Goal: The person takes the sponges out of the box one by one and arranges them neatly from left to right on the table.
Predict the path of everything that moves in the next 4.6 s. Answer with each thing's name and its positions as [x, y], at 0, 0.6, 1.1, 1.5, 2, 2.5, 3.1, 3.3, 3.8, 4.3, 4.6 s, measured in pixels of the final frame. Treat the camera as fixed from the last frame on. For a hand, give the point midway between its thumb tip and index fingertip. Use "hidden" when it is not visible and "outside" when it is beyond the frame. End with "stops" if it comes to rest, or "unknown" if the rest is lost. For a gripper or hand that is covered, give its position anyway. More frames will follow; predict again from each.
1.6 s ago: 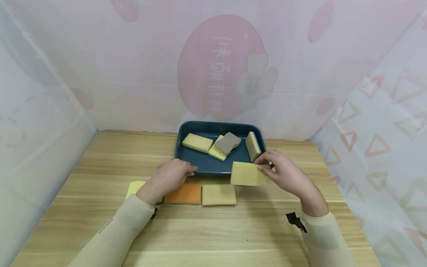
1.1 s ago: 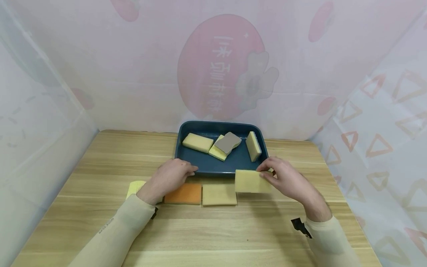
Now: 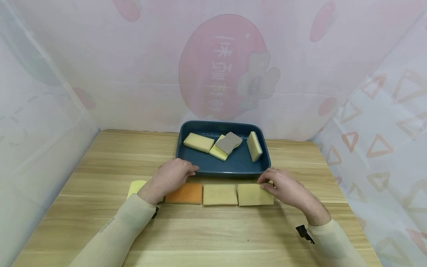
left hand: [191, 171] [191, 171] [191, 171] [191, 170] [191, 171] [191, 171] [191, 171] [191, 171] [191, 172] [197, 163] [198, 156]
right hand: [253, 185] [253, 186] [252, 187] [256, 182] [249, 195] [248, 194] [245, 174] [242, 171] [243, 174] stops

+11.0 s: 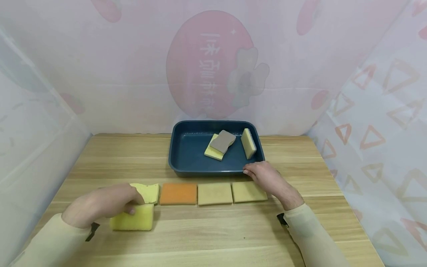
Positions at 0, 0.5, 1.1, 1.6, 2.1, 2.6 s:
left hand: [128, 214] [131, 214] [138, 204] [165, 179] [182, 165] [198, 158]

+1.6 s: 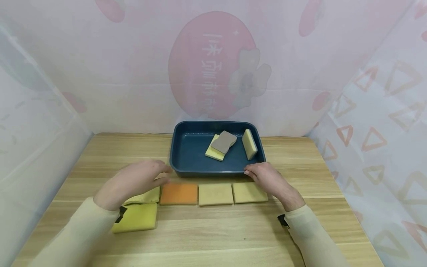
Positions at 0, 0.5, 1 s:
left hand: [166, 179] [183, 165] [199, 158]

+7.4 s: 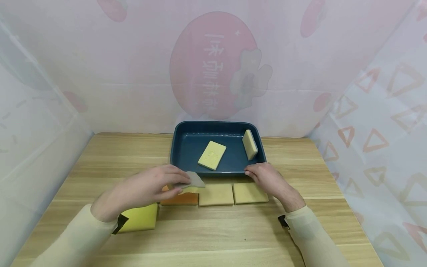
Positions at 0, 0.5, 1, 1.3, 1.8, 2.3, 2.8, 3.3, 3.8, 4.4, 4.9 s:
gray-topped wavy sponge: [188, 182] [184, 193] [181, 211] [181, 216] [180, 215] stops
left hand: [180, 186] [177, 198] [175, 217] [175, 222] [172, 220] [171, 216] [175, 206] [178, 180] [178, 174] stops

